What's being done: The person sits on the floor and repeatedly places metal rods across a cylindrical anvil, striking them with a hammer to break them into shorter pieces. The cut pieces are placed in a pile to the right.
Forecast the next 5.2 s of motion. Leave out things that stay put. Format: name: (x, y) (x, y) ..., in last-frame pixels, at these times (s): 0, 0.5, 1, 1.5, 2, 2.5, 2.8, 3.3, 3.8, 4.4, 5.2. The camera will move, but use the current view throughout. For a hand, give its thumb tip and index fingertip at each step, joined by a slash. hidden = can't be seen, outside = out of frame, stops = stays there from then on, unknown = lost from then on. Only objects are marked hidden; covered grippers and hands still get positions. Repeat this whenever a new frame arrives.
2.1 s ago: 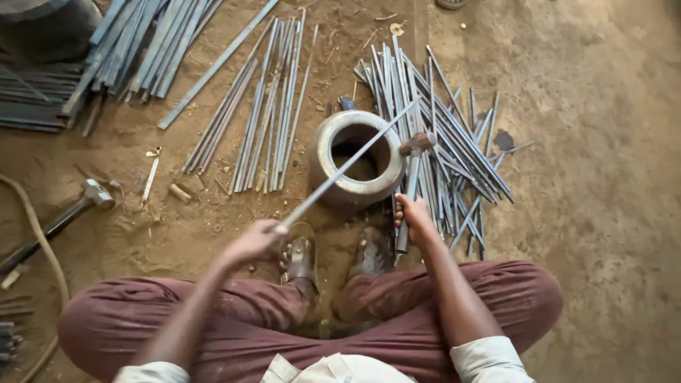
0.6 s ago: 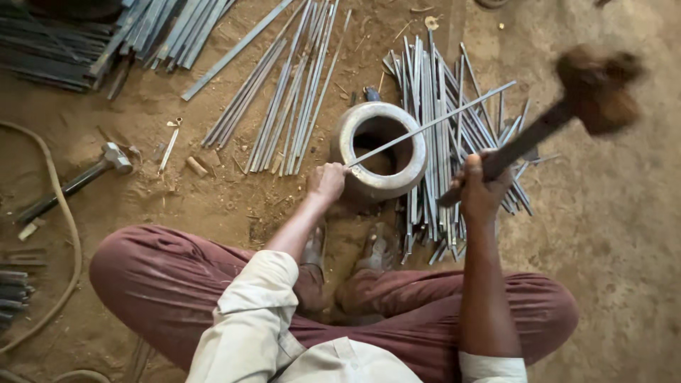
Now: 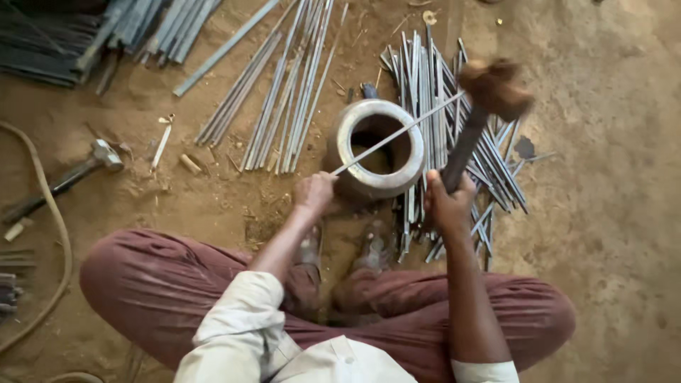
hammer with rusty head and steel handle: (468, 144) (467, 137) (426, 170) (433, 180) (511, 174) (507, 163) (487, 163) (464, 162) (508, 139) (445, 147) (411, 153)
thin steel rod: (392, 137) (380, 144) (391, 150) (394, 159) (384, 141) (397, 172) (405, 159) (354, 147) (319, 161) (316, 158) (307, 150)
left hand: (332, 177)/(325, 185) (321, 198)/(316, 201) (354, 220)/(353, 230) (371, 210)/(371, 217) (421, 203)/(419, 203) (354, 180)/(327, 155) (379, 237)/(365, 232) (266, 179)/(264, 185) (230, 191)/(221, 194) (226, 190)/(219, 190) (219, 176)/(214, 178)
right hand: (431, 181)/(437, 185) (434, 179)/(440, 184) (412, 196)/(420, 203) (419, 184)/(420, 193) (485, 179)/(482, 187) (489, 168)/(484, 178) (475, 164)/(472, 175) (450, 166)/(447, 174) (466, 153)/(469, 158) (422, 170)/(426, 178) (408, 170)/(414, 173)

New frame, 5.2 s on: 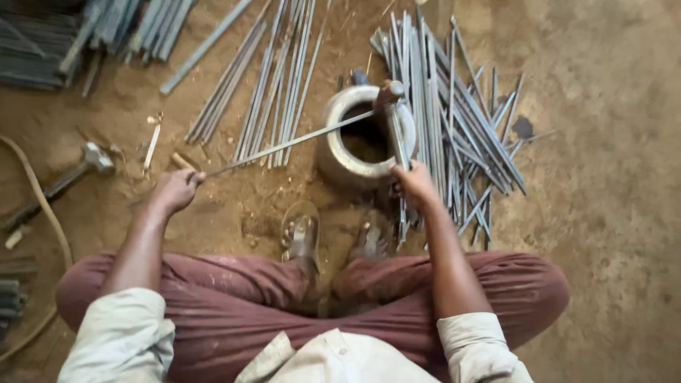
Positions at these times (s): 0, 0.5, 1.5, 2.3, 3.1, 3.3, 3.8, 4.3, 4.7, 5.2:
hammer with rusty head and steel handle: (398, 140) (422, 152) (425, 166) (533, 113) (437, 164) (430, 181) (447, 169) (445, 144) (500, 109) (419, 148)
thin steel rod: (293, 143) (337, 138) (380, 164) (328, 142) (366, 144) (378, 161) (383, 132) (387, 128) (393, 116) (387, 115)
left hand: (203, 175)/(199, 177) (268, 197)/(271, 202) (363, 205)/(367, 199) (242, 187)/(243, 186) (309, 214)/(310, 210) (360, 220)/(362, 223) (335, 201)/(333, 203) (331, 199)/(328, 196) (334, 180)/(330, 182) (320, 176)/(319, 177)
right hand: (396, 158)/(402, 161) (407, 172)/(413, 180) (408, 182)/(411, 187) (471, 138)/(469, 143) (416, 189)/(419, 197) (411, 203)/(413, 212) (423, 192)/(426, 201) (420, 170)/(421, 176) (446, 152)/(450, 158) (404, 179)/(410, 185)

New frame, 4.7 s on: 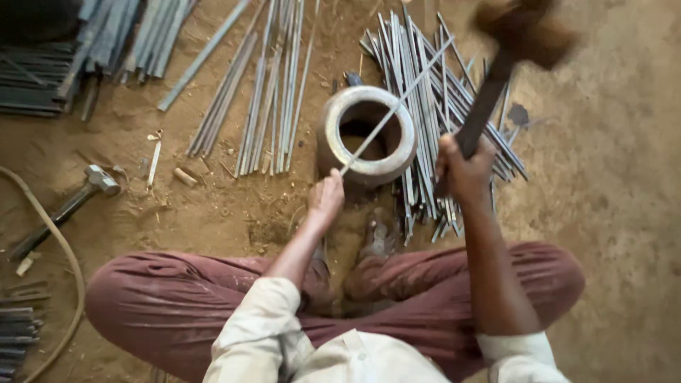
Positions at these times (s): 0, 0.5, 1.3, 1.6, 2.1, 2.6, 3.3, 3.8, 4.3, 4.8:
hammer with rusty head and steel handle: (490, 96) (417, 142) (436, 132) (424, 169) (426, 173) (520, 161) (423, 178) (400, 183) (397, 185) (400, 177)
thin steel rod: (388, 115) (383, 115) (339, 160) (372, 156) (392, 182) (425, 146) hidden hidden hidden hidden
thin steel rod: (303, 83) (303, 83) (303, 83) (303, 83) (303, 83) (303, 83) (303, 83) (303, 83) (314, 87) (349, 60)
left hand: (337, 182)/(333, 184) (323, 179)/(322, 180) (258, 217)/(258, 215) (324, 227)/(324, 235) (382, 234)/(385, 238) (443, 211)/(433, 202) (285, 180)/(276, 174) (286, 179)/(283, 180) (294, 182)/(290, 185) (332, 124)/(331, 135)
right hand: (442, 142)/(447, 147) (404, 173)/(411, 179) (415, 165)/(420, 173) (409, 190)/(413, 198) (417, 187)/(416, 194) (501, 171)/(497, 178) (418, 190)/(414, 198) (396, 198)/(399, 205) (390, 199)/(394, 208) (395, 191)/(396, 199)

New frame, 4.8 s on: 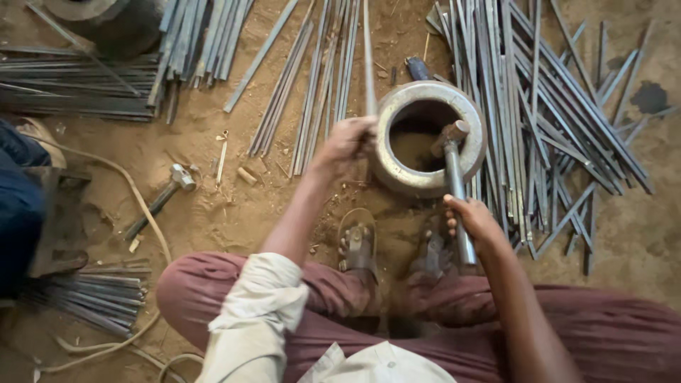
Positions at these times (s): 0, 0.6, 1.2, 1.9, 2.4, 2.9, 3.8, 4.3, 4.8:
hammer with rusty head and steel handle: (455, 183) (473, 183) (469, 181) (462, 180) (462, 188) (460, 182) (598, 128) (543, 88) (497, 96)
thin steel rod: (369, 74) (424, 165) (404, 172) (400, 162) (400, 195) (388, 195) (348, 143) (341, 137) (342, 144)
left hand: (373, 126)/(372, 138) (380, 233)/(372, 230) (385, 205)/(396, 210) (409, 206)/(417, 205) (408, 199)/(429, 197) (401, 214)/(409, 211) (274, 206)/(268, 208) (264, 204)/(263, 206) (260, 206)/(258, 205)
right hand: (447, 200)/(449, 208) (462, 197)/(461, 203) (462, 196)/(458, 202) (454, 196)/(451, 202) (453, 196)/(451, 201) (451, 196)/(449, 199) (511, 125)/(521, 125) (488, 121)/(496, 127) (473, 135)/(481, 141)

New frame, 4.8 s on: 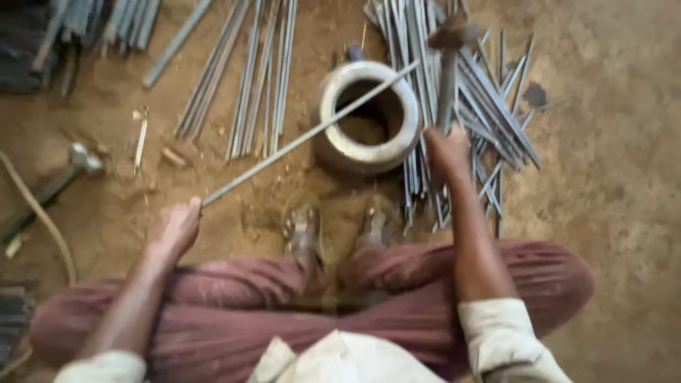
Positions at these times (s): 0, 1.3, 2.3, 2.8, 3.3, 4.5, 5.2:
hammer with rusty head and steel handle: (447, 90) (461, 119) (439, 130) (436, 149) (434, 123) (438, 128) (482, 88)
thin steel rod: (309, 135) (333, 144) (356, 146) (380, 170) (334, 127) (304, 142) (296, 136)
left hand: (199, 208)/(197, 208) (277, 220)/(279, 226) (323, 222)/(332, 231) (376, 211)/(387, 225) (273, 208)/(273, 217) (219, 212)/(210, 230) (180, 208)/(170, 212)
right hand: (426, 127)/(432, 134) (436, 133)/(445, 138) (426, 163)/(432, 168) (422, 175)/(429, 177) (421, 155)/(430, 160) (422, 148)/(426, 153) (447, 87)/(452, 93)

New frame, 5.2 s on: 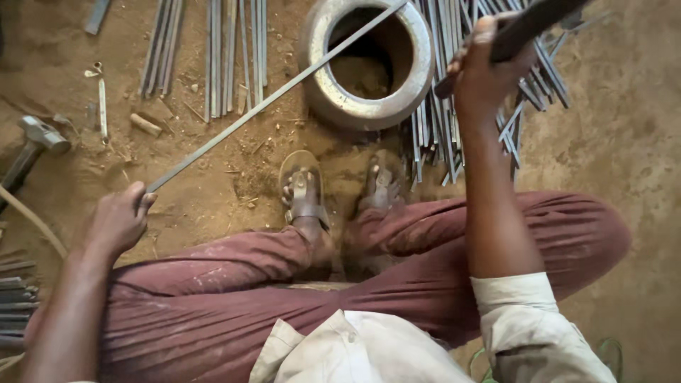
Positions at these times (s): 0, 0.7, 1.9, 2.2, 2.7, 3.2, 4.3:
hammer with rusty head and steel handle: (527, 27) (436, 67) (519, 25) outside (451, 43) (450, 76) (560, 32)
thin steel rod: (282, 93) (309, 91) (321, 76) (322, 70) (327, 75) (384, 99) (402, 50)
left hand: (154, 192)/(144, 195) (246, 187)/(253, 191) (238, 179)/(236, 172) (233, 182)/(230, 179) (266, 183)/(264, 181) (373, 162)/(378, 169) (322, 147)/(315, 150)
right hand: (476, 27)/(483, 34) (419, 103)/(428, 111) (483, 34)/(490, 43) (454, 12)/(460, 16) (428, 85)/(438, 91) (429, 97)/(435, 102) (523, 55)/(523, 67)

